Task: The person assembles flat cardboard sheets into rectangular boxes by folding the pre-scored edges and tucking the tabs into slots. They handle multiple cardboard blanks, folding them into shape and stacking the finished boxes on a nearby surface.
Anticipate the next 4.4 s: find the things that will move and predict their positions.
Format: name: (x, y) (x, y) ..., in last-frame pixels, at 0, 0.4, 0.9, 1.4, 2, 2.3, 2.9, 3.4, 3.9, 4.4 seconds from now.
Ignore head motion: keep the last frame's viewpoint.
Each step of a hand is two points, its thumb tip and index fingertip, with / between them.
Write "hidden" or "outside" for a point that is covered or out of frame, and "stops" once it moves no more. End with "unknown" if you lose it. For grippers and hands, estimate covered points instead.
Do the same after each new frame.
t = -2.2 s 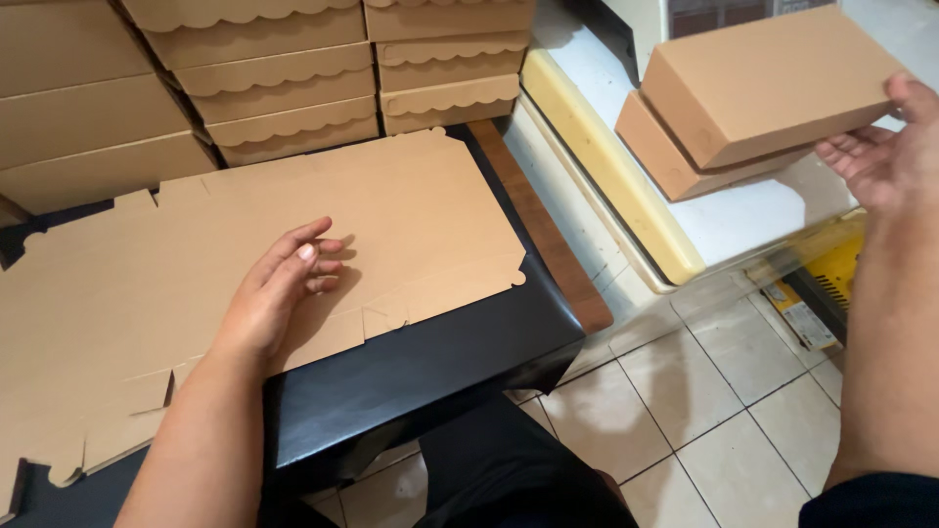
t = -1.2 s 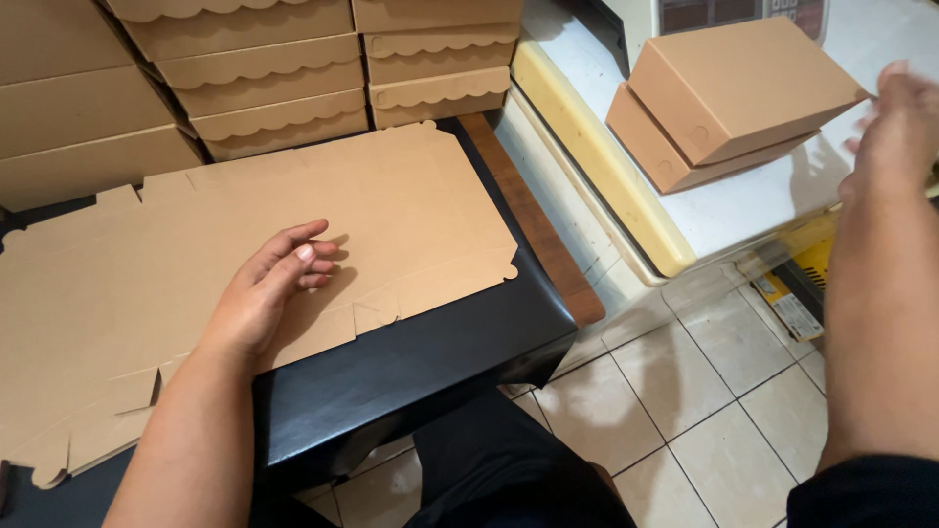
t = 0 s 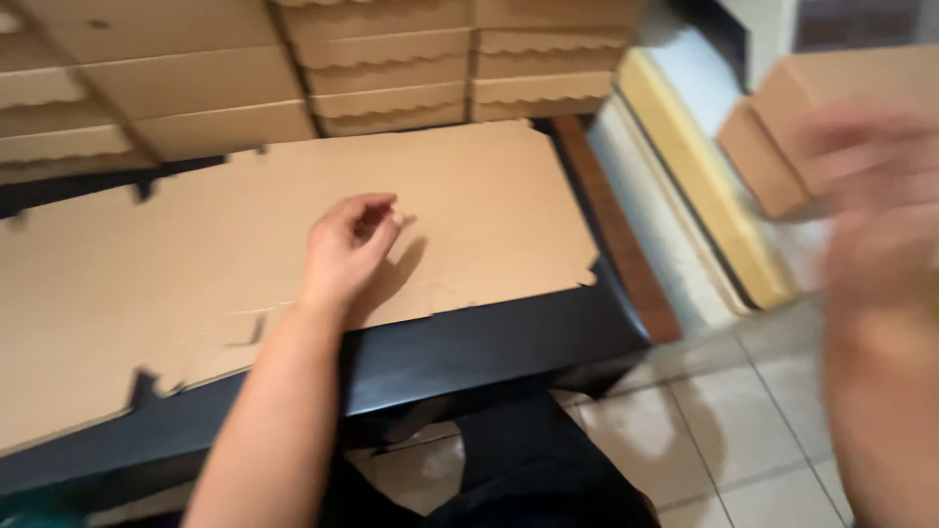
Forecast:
die-cut cardboard box blank: (425, 223) (425, 223) (460, 219) (463, 177) (447, 163) (438, 174) (427, 185) (426, 103) (431, 53) (404, 45)
left hand: (391, 221)/(383, 199) (335, 239)/(283, 213) (319, 239)/(254, 189) (294, 223)/(309, 180) (311, 199)/(320, 184) (304, 206)/(325, 175) (313, 203)/(325, 176) (360, 161)/(366, 116) (490, 242)/(490, 199) (446, 203)/(458, 197)
right hand: (778, 182)/(819, 120) (557, 226)/(587, 175) (577, 187)/(587, 164) (581, 161)/(584, 110) (608, 88)/(552, 86) (592, 122)/(549, 128) (531, 155)/(520, 132) (590, 97)/(569, 61) (536, 126)/(529, 89) (514, 144)/(501, 123)

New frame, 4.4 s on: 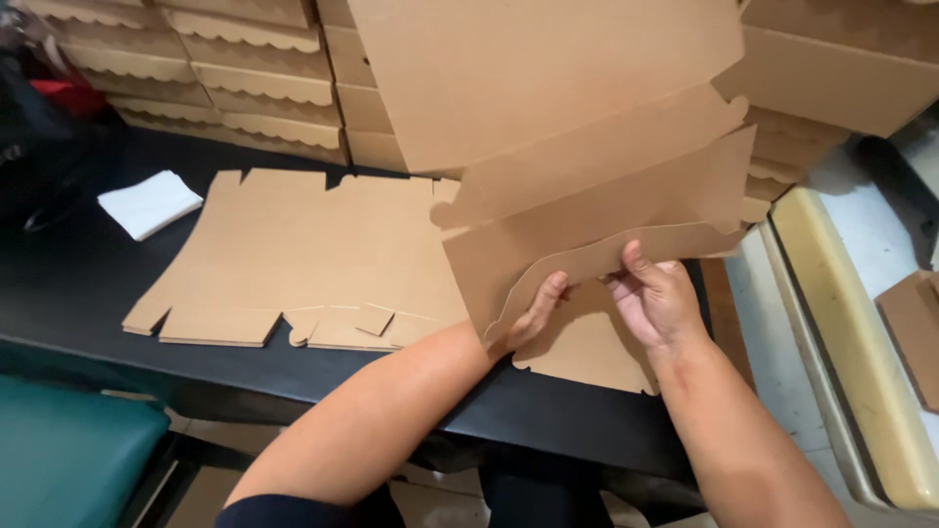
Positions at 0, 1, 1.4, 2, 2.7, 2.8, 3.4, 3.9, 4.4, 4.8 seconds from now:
die-cut cardboard box blank: (572, 139) (621, 167) (559, 332) (562, 283) (541, 313) (541, 305) (529, 313) (534, 313) (535, 310) (546, 287)
left hand: (558, 275)/(569, 272) (539, 286)/(553, 254) (440, 203)/(492, 194) (420, 205)/(407, 159) (544, 322)/(565, 292) (556, 299)/(575, 275) (518, 257)/(489, 219) (509, 257)/(486, 218) (511, 254)/(492, 214) (518, 253)/(535, 237)
right hand: (638, 243)/(629, 221) (721, 230)/(705, 213) (679, 253)/(681, 249) (666, 279)/(655, 238) (638, 246)/(595, 235) (597, 271)/(571, 246) (533, 309)/(532, 265) (570, 279)/(562, 254) (594, 262)/(586, 246) (605, 253)/(568, 241)

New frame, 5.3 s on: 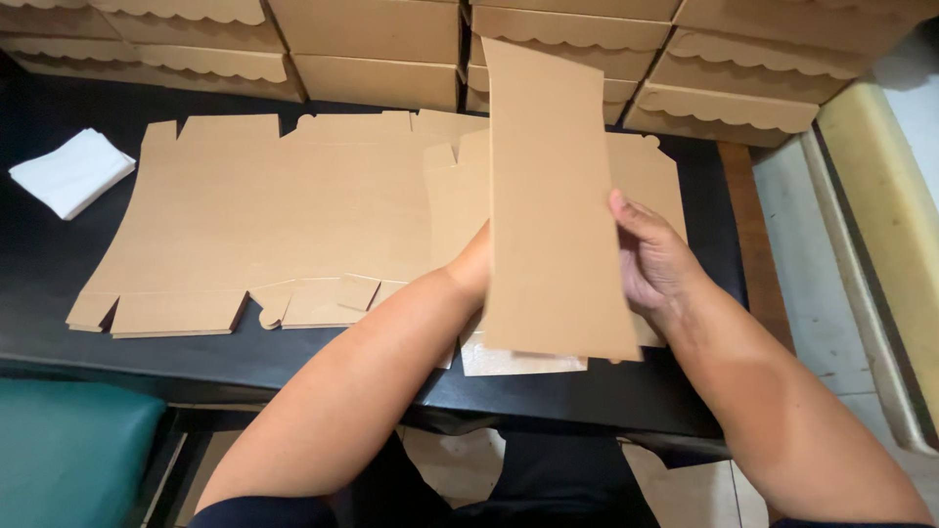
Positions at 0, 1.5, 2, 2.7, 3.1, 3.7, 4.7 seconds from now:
die-cut cardboard box blank: (546, 220) (550, 201) (565, 219) (542, 204) (519, 162) (498, 154) (550, 165)
left hand: (571, 204)/(595, 209) (415, 125)/(501, 128) (489, 186)/(501, 141) (462, 167)/(464, 119) (434, 147)/(432, 95) (424, 139)/(418, 89) (491, 164)/(461, 114)
right hand: (618, 191)/(576, 193) (599, 226)/(590, 174) (657, 179)/(638, 165) (633, 185)/(623, 190) (612, 204)/(604, 207) (603, 212)/(611, 178) (626, 185)/(594, 169)

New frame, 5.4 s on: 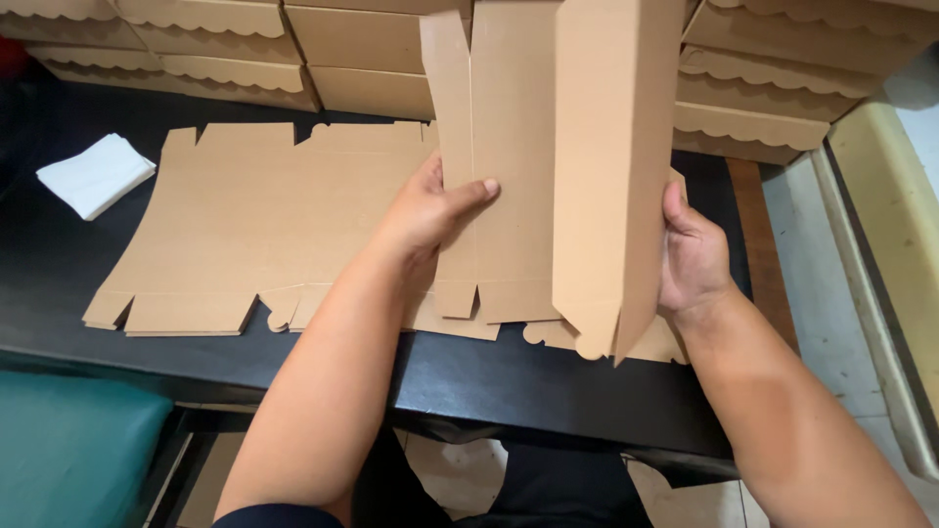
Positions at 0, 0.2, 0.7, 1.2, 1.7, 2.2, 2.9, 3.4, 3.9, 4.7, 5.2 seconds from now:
die-cut cardboard box blank: (565, 176) (552, 177) (550, 178) (562, 177) (526, 104) (602, 121) (604, 133) (592, 136) (578, 126) (617, 99) (577, 100)
left hand: (490, 181)/(481, 134) (485, 189)/(479, 137) (469, 154)/(475, 120) (485, 157)/(501, 151) (466, 147)/(476, 136) (572, 212)/(578, 208) (574, 216)/(577, 210) (572, 225)/(580, 220) (563, 212)/(566, 206) (475, 162)/(482, 169) (480, 170)/(472, 161)
right hand: (673, 181)/(615, 169) (660, 183)/(603, 171) (599, 231)/(586, 185) (639, 206)/(589, 195) (581, 256)/(558, 215) (598, 217)/(586, 213) (606, 213)/(591, 219) (596, 220)/(592, 218) (621, 204)/(616, 206) (671, 179)/(653, 192) (667, 195)/(676, 187)

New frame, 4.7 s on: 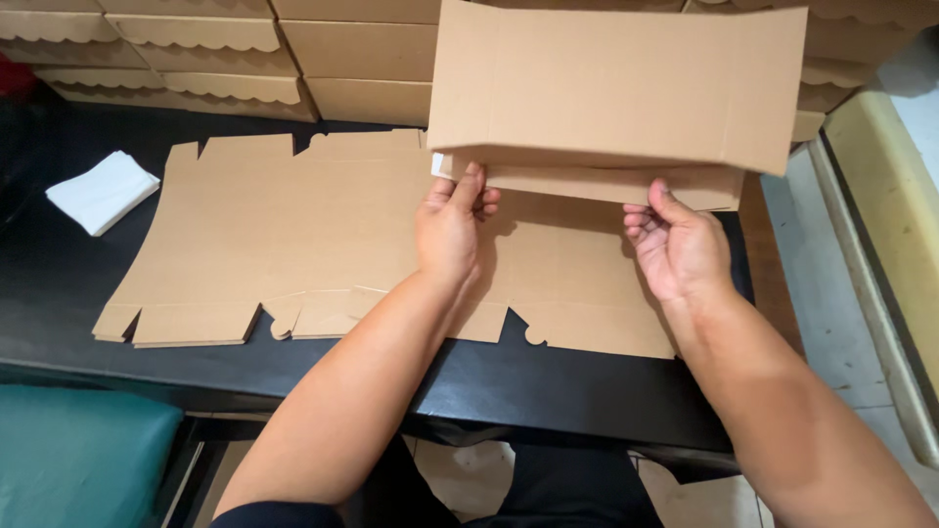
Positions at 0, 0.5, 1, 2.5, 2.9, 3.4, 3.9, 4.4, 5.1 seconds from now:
die-cut cardboard box blank: (609, 103) (570, 104) (533, 141) (568, 242) (567, 237) (566, 255) (615, 259) (619, 278) (623, 300)
left hand: (472, 168)/(479, 174) (478, 176)/(469, 167) (408, 142)/(430, 136) (440, 185)/(455, 122) (406, 162)/(450, 152) (428, 185)/(423, 152) (472, 190)/(466, 133) (463, 192)/(469, 162) (470, 200)/(483, 183)
right hand: (665, 179)/(649, 193) (662, 195)/(671, 186) (655, 207)/(665, 148) (714, 189)/(658, 166) (731, 204)/(685, 137) (698, 244)/(677, 194) (561, 290)/(546, 246) (542, 312)/(522, 277) (501, 239)/(488, 184)

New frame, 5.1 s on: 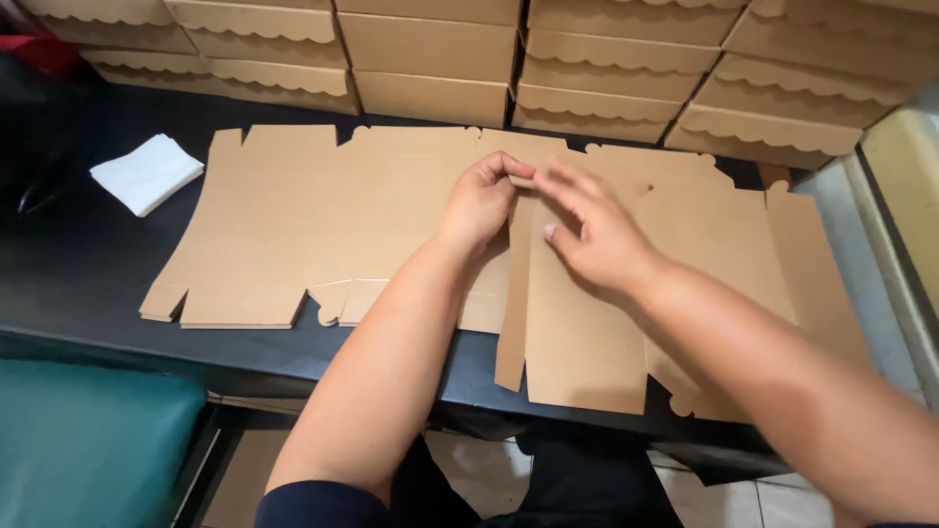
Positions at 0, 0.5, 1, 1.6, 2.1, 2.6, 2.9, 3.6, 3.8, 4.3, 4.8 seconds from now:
die-cut cardboard box blank: (668, 293) (650, 294) (637, 294) (641, 312) (634, 317) (625, 316) (628, 317) (620, 310) (616, 313) (616, 310) (614, 305)
left hand: (515, 191)/(530, 174) (524, 175)/(530, 153) (522, 170)/(523, 176) (541, 183)/(532, 170) (542, 179)/(534, 162) (530, 177)/(524, 161) (523, 178)/(517, 163) (510, 180)/(506, 168) (510, 181)/(504, 170) (519, 192)/(505, 170) (512, 183)/(503, 158)
right hand: (550, 229)/(541, 173) (571, 180)/(581, 123) (559, 185)/(566, 164) (567, 182)/(560, 172) (575, 212)/(582, 192) (604, 220)/(613, 203) (615, 221)/(616, 194) (632, 227)/(630, 188) (641, 238)/(617, 216) (646, 255)/(610, 219) (677, 252)/(678, 182)

